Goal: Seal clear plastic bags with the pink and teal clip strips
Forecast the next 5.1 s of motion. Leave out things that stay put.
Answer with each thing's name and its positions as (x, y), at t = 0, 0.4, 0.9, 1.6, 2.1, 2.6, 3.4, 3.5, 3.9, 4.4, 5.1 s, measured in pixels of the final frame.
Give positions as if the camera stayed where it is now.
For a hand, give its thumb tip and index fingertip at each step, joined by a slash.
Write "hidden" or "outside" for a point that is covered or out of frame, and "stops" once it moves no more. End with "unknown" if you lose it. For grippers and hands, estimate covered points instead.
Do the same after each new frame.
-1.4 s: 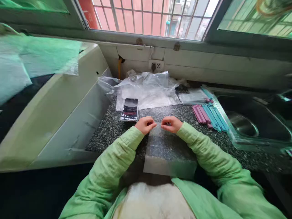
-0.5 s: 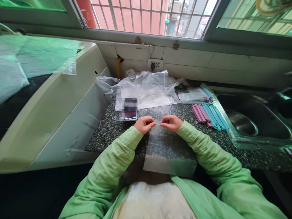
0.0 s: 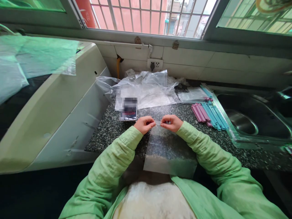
clear plastic zip bag: (169, 147) (169, 147) (169, 146) (169, 147) (168, 146) (168, 144) (168, 144) (168, 144) (168, 141) (168, 140) (169, 137)
left hand: (156, 123)/(154, 125) (157, 124)/(155, 126) (156, 123)/(155, 126) (157, 124)/(156, 126) (158, 125)/(156, 127) (159, 124)/(155, 129) (158, 125)/(155, 129) (159, 126)/(155, 129) (159, 127)/(155, 131) stops
right hand: (160, 124)/(162, 126) (162, 122)/(163, 124) (162, 121)/(163, 122) (160, 122)/(162, 123) (162, 119)/(163, 121) (163, 117)/(165, 119) (163, 118)/(165, 121) (164, 118)/(166, 120) (168, 112)/(170, 115) (167, 112)/(169, 115) (172, 109)/(173, 111)

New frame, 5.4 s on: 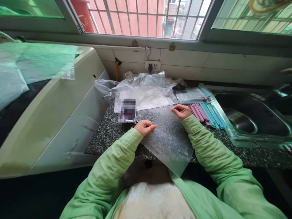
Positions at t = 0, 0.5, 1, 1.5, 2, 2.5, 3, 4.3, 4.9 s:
clear plastic zip bag: (168, 138) (168, 138) (170, 137) (171, 137) (170, 137) (171, 138) (172, 139) (170, 142) (167, 146)
left hand: (158, 126)/(153, 132) (159, 127)/(153, 133) (158, 128)/(148, 133) (160, 131)/(148, 133) (159, 130)/(147, 132) (160, 132)/(148, 133) (162, 136)/(152, 137) (161, 133)/(152, 136) (160, 129)/(153, 133)
right hand: (171, 109)/(172, 111) (170, 109)/(171, 111) (174, 107)/(175, 109) (175, 106)/(176, 108) (174, 108)/(175, 109) (172, 108)/(173, 110) (171, 109)/(173, 110) (168, 113)/(170, 115) (164, 116)/(166, 118)

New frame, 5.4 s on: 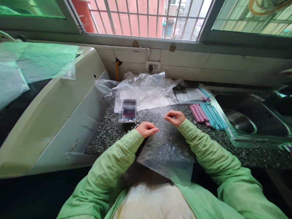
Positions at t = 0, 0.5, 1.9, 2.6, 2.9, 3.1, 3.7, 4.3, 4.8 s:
clear plastic zip bag: (167, 148) (166, 151) (164, 148) (164, 143) (164, 142) (164, 140) (164, 136) (165, 130) (164, 134)
left hand: (160, 130)/(153, 135) (159, 128)/(154, 133) (154, 122)/(151, 126) (152, 120)/(149, 124) (153, 122)/(150, 126) (158, 127)/(154, 132) (151, 119)/(150, 122) stops
right hand: (164, 117)/(166, 119) (161, 121)/(162, 122) (163, 123)/(164, 123) (168, 120)/(168, 121) (168, 119)/(168, 119) (168, 117)/(168, 118) (179, 116)/(181, 117) (179, 109)/(183, 110) (175, 115)/(176, 114)

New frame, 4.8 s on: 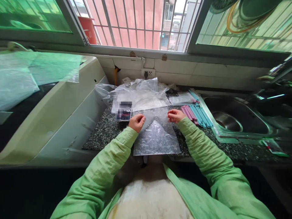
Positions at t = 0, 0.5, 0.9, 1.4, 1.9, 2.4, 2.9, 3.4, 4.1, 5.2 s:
clear plastic zip bag: (156, 132) (159, 133) (159, 135) (154, 136) (152, 136) (152, 136) (152, 137) (150, 140) (154, 136) (152, 137)
left hand: (145, 117)/(145, 120) (145, 118)/(144, 121) (145, 119)/(144, 122) (145, 119)/(144, 122) (145, 117)/(143, 121) (144, 116)/(144, 120) (144, 118)/(144, 121) (144, 115)/(143, 119) (149, 112)/(146, 116) (150, 115)/(147, 117)

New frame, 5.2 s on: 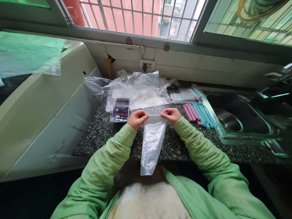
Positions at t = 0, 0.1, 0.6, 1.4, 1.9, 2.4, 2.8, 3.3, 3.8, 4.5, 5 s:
clear plastic zip bag: (153, 141) (153, 141) (152, 141) (154, 145) (155, 144) (154, 145) (155, 145) (154, 144) (154, 133) (158, 128) (154, 140)
left hand: (151, 116)/(147, 117) (151, 116)/(147, 117) (152, 116)/(147, 118) (153, 118)/(149, 119) (154, 119)/(150, 120) (154, 120)/(151, 121) (154, 120)/(151, 121) (156, 120)/(152, 122) (158, 125)/(153, 128) (158, 127)/(152, 130) (155, 116)/(151, 119)
right hand: (160, 115)/(162, 116) (160, 115)/(162, 116) (160, 115)/(162, 117) (158, 118)/(161, 119) (159, 118)/(159, 118) (157, 119)/(159, 120) (158, 120)/(157, 119) (158, 118)/(159, 119) (163, 111)/(163, 112) (167, 108)/(168, 109) (159, 116)/(159, 118)

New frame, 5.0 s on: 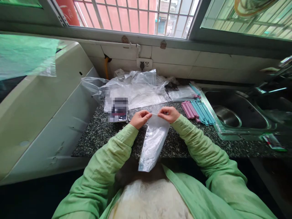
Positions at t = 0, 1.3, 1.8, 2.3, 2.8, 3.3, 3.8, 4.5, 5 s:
clear plastic zip bag: (153, 139) (152, 142) (151, 142) (156, 147) (155, 146) (135, 143) (138, 146) (148, 151) (166, 142)
left hand: (154, 114)/(150, 118) (147, 112)/(145, 114) (149, 114)/(146, 116) (151, 120)/(148, 121) (148, 116)/(145, 119) (110, 128)/(111, 130) (115, 138)/(114, 141) (132, 137)/(130, 142) (151, 123)/(148, 126)
right hand: (158, 114)/(158, 116) (158, 113)/(160, 113) (156, 114)/(159, 114) (156, 117)/(158, 118) (152, 119)/(154, 119) (158, 141)/(158, 134) (162, 133)/(160, 134) (134, 136)/(137, 134) (154, 123)/(156, 124)

